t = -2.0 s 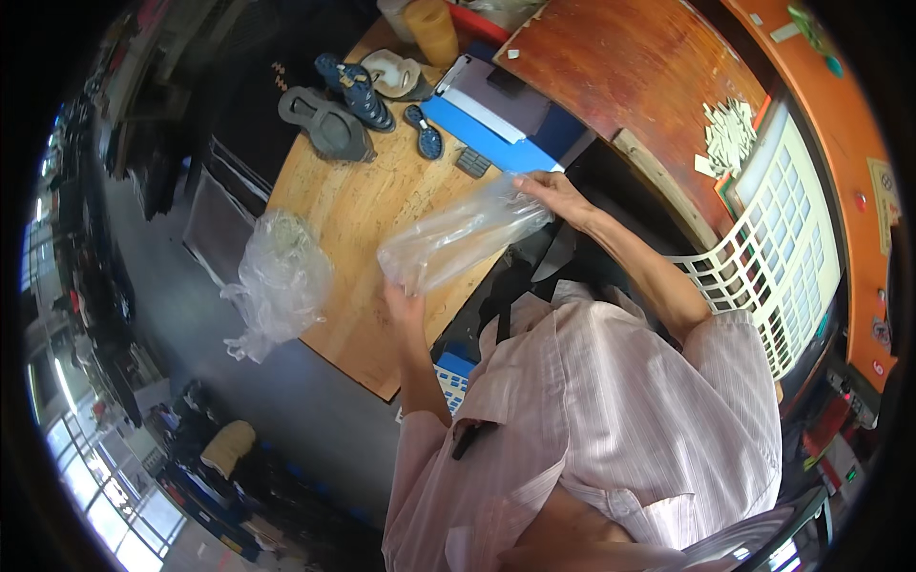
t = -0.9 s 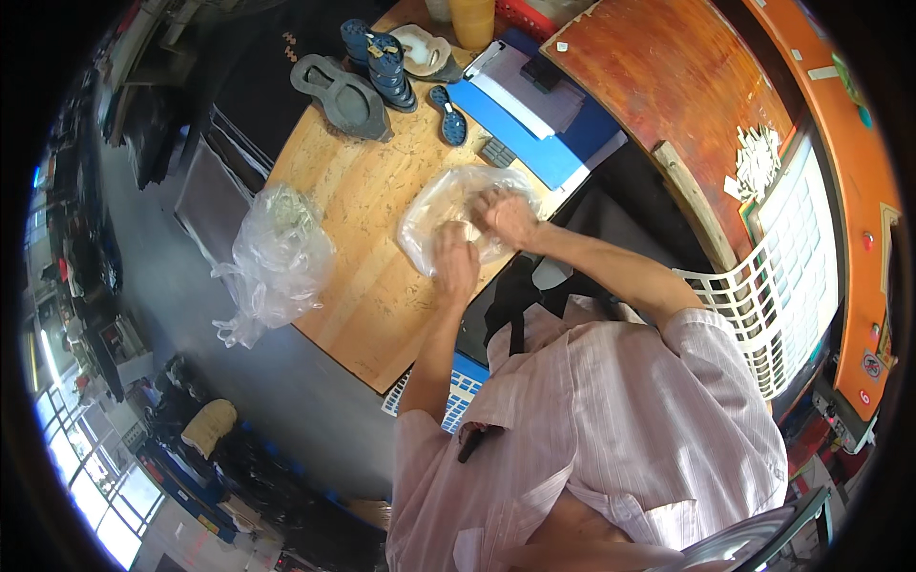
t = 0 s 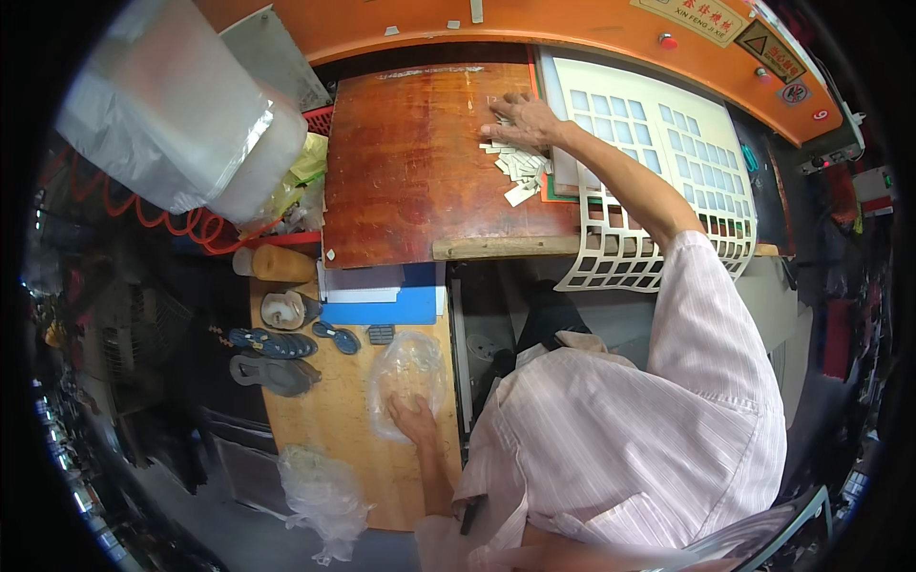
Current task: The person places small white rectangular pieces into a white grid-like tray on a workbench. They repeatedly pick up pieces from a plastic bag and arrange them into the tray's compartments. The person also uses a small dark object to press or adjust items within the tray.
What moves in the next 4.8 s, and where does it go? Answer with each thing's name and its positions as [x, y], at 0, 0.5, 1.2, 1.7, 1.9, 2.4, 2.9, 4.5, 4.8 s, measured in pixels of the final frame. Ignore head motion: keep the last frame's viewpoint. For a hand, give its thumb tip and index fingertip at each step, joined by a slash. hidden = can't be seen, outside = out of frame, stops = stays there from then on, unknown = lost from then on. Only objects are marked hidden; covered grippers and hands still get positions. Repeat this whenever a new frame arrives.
clear plastic bag: [405, 383] [405, 383] [405, 385] [405, 385] [405, 386] [406, 397] [401, 392] [423, 370] [423, 370]
bunch of small white rectangular pieces: [518, 160] [510, 173] [511, 143] [497, 127] [448, 155] [393, 386] [398, 400] [405, 386] [405, 386]
left hand: [417, 397]/[392, 393] [420, 402]/[396, 400] [418, 416]/[397, 414] [423, 419]/[404, 416] [424, 420]/[406, 418] [443, 436]/[424, 436] [442, 425]/[427, 422] [505, 252]/[476, 216] [543, 214]/[507, 150]
right hand: [484, 136]/[492, 101] [495, 184]/[499, 143] [504, 134]/[496, 126] [484, 121]/[476, 114] [440, 160]/[432, 155] [391, 393]/[379, 384] [418, 389]/[408, 387] [527, 160]/[532, 150] [530, 173]/[523, 163]

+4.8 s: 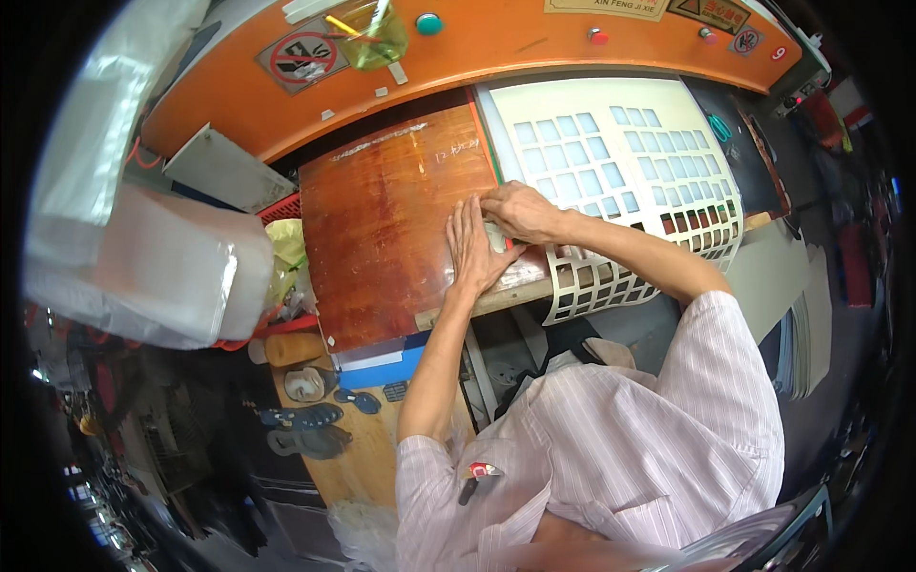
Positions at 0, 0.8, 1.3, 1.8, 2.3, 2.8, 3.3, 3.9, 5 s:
left hand: [520, 248]/[471, 196] [493, 251]/[491, 228] [496, 252]/[494, 235] [488, 263]/[481, 235] [469, 246]/[467, 230] [468, 240]/[464, 233] [419, 202]/[421, 205] [380, 258]/[388, 259] [393, 256]/[400, 244]
right hand: [497, 213]/[488, 204] [555, 242]/[550, 234] [551, 245]/[548, 237] [551, 247]/[548, 240] [551, 248]/[547, 241] [551, 249]/[547, 242] [537, 253]/[534, 242] [433, 270]/[424, 243] [450, 239]/[449, 212]

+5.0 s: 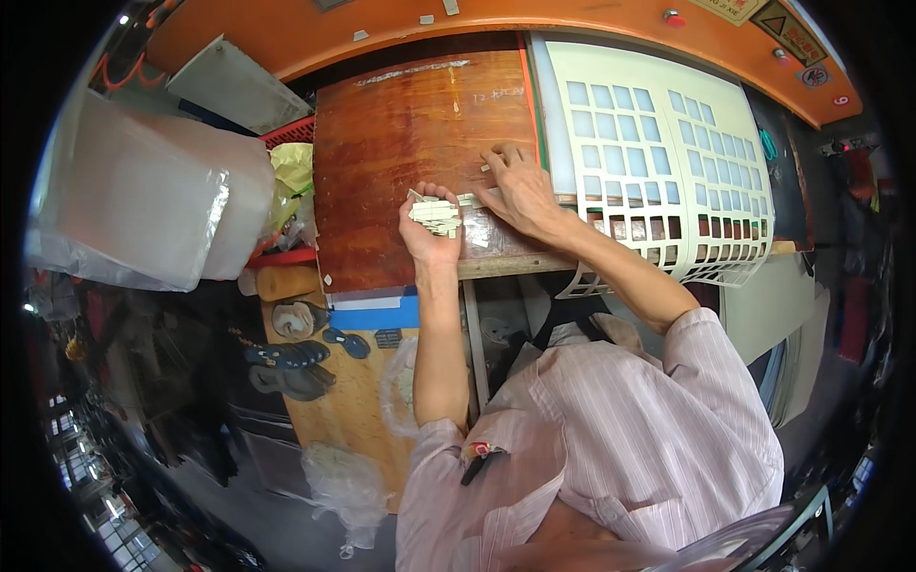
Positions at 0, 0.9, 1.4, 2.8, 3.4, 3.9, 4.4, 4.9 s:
left hand: [409, 196]/[419, 184] [421, 195]/[433, 182] [430, 185]/[445, 170] [410, 389]/[399, 383] [442, 297]/[437, 283] [428, 223]/[445, 208] [415, 223]/[432, 217] [421, 209]/[437, 197]
right hand: [476, 188]/[480, 159] [491, 186]/[496, 171] [468, 184]/[467, 184] [506, 240]/[494, 222] [493, 228]/[489, 217] [462, 222]/[461, 215] [468, 200]/[475, 186] [455, 213]/[458, 206]

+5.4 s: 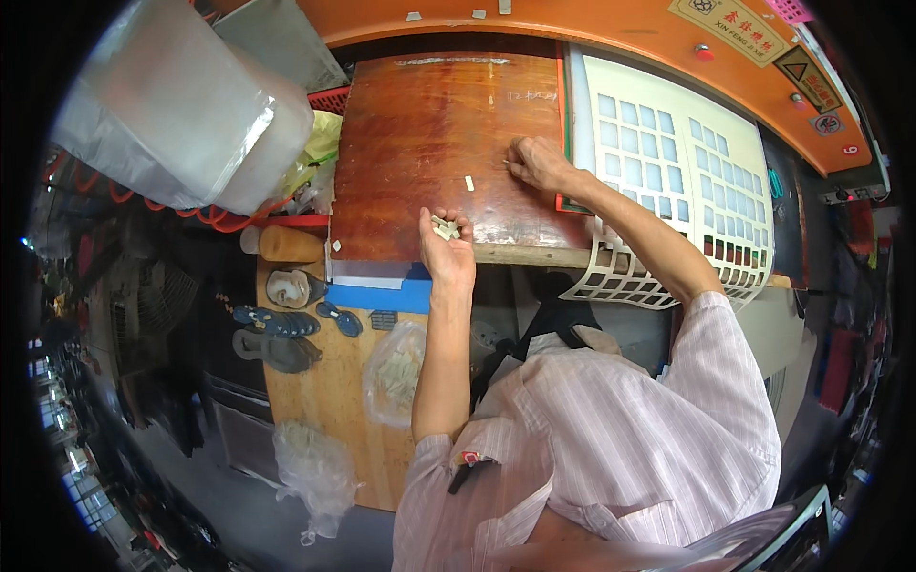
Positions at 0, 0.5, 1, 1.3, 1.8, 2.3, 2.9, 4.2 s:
clear plastic bag: [394, 373] [394, 373] [394, 373] [400, 375] [417, 366] [402, 383] [396, 386] [387, 404]
bunch of small white rectangular pieces: [398, 375] [398, 375] [398, 375] [398, 375] [409, 371] [394, 393] [384, 418] [393, 420]
left hand: [420, 208]/[438, 212] [427, 254]/[443, 256] [425, 302]/[435, 290] [399, 364]/[405, 352] [403, 401]/[400, 401] [385, 433]/[383, 433] [376, 441]/[373, 442] [397, 418]/[386, 405]
right hand: [507, 166]/[512, 162] [473, 179]/[481, 177] [441, 306]/[438, 297] [427, 327]/[423, 314] [424, 336]/[426, 320] [400, 323]/[403, 321] [398, 304]/[408, 309] [399, 424]/[391, 417]

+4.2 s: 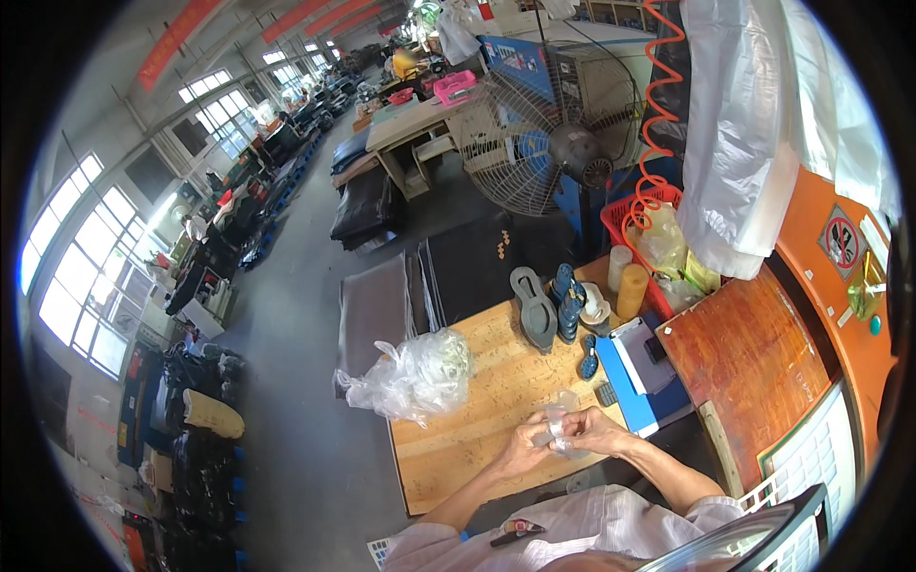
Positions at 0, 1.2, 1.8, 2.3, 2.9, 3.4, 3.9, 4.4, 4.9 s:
clear plastic bag: [563, 426] [579, 434] [568, 439] [570, 437] [475, 361] [480, 364] [469, 361] hidden hidden
bunch of small white rectangular pieces: [567, 436] [588, 428] [576, 441] [586, 428] [490, 363] [489, 362] hidden hidden hidden
white sheet with grid of cutouts: [804, 469] [804, 469] [804, 469] [804, 469] [804, 469] [804, 469] [804, 469] [800, 535] hidden
left hand: [555, 439]/[564, 426] [565, 428]/[570, 424] [520, 461]/[523, 450] [547, 431]/[549, 429] [457, 355]/[461, 341] [475, 393]/[483, 380] [474, 377]/[472, 353] [707, 459]/[713, 440] [741, 461]/[727, 468]
right hand: [557, 443]/[556, 434] [578, 441]/[569, 442] [601, 411]/[595, 415] [583, 449]/[581, 437] [588, 470]/[592, 466] [605, 491]/[607, 491] [612, 486]/[610, 484] unknown

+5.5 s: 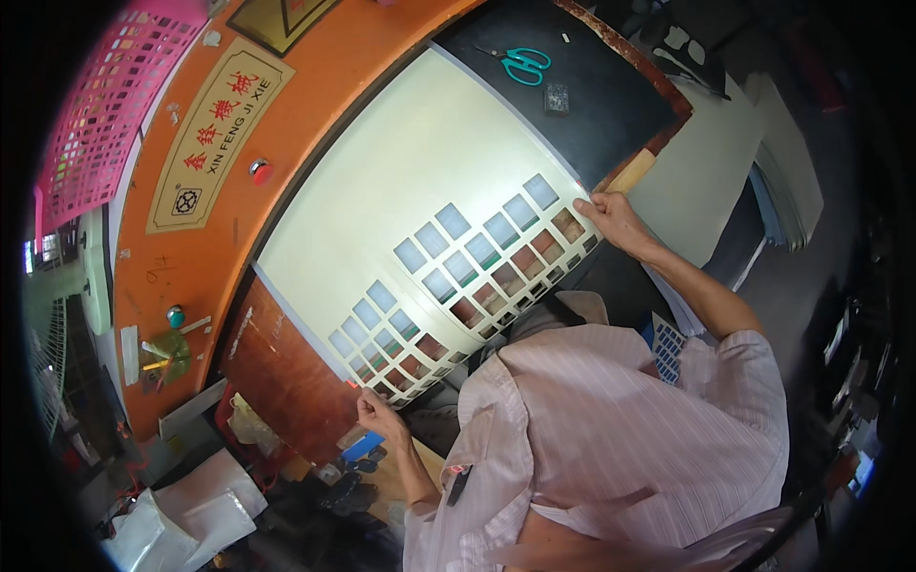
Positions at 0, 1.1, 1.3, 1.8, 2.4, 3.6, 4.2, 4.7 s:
white sheet with grid of cutouts: [426, 236] [421, 220] [419, 225] [408, 235] [413, 239] [407, 259] [408, 266] [407, 270]
small dark cutting die block: [557, 97] [557, 97] [548, 102] [475, 208] [474, 209] [392, 162] [418, 178] [419, 182]
left hand: [362, 386]/[377, 394] [427, 347]/[413, 349] [426, 348]/[405, 354] [433, 351]/[428, 348] [433, 351]/[431, 348] [383, 319]/[380, 318] [395, 330]/[390, 326] [400, 332]/[395, 328]
right hand: [576, 200]/[577, 210] [554, 117]/[560, 77] [548, 119]/[547, 83] [495, 223]/[462, 194] [496, 224]/[458, 195] [427, 128]/[432, 121] [433, 199]/[416, 168] [435, 197]/[414, 166]

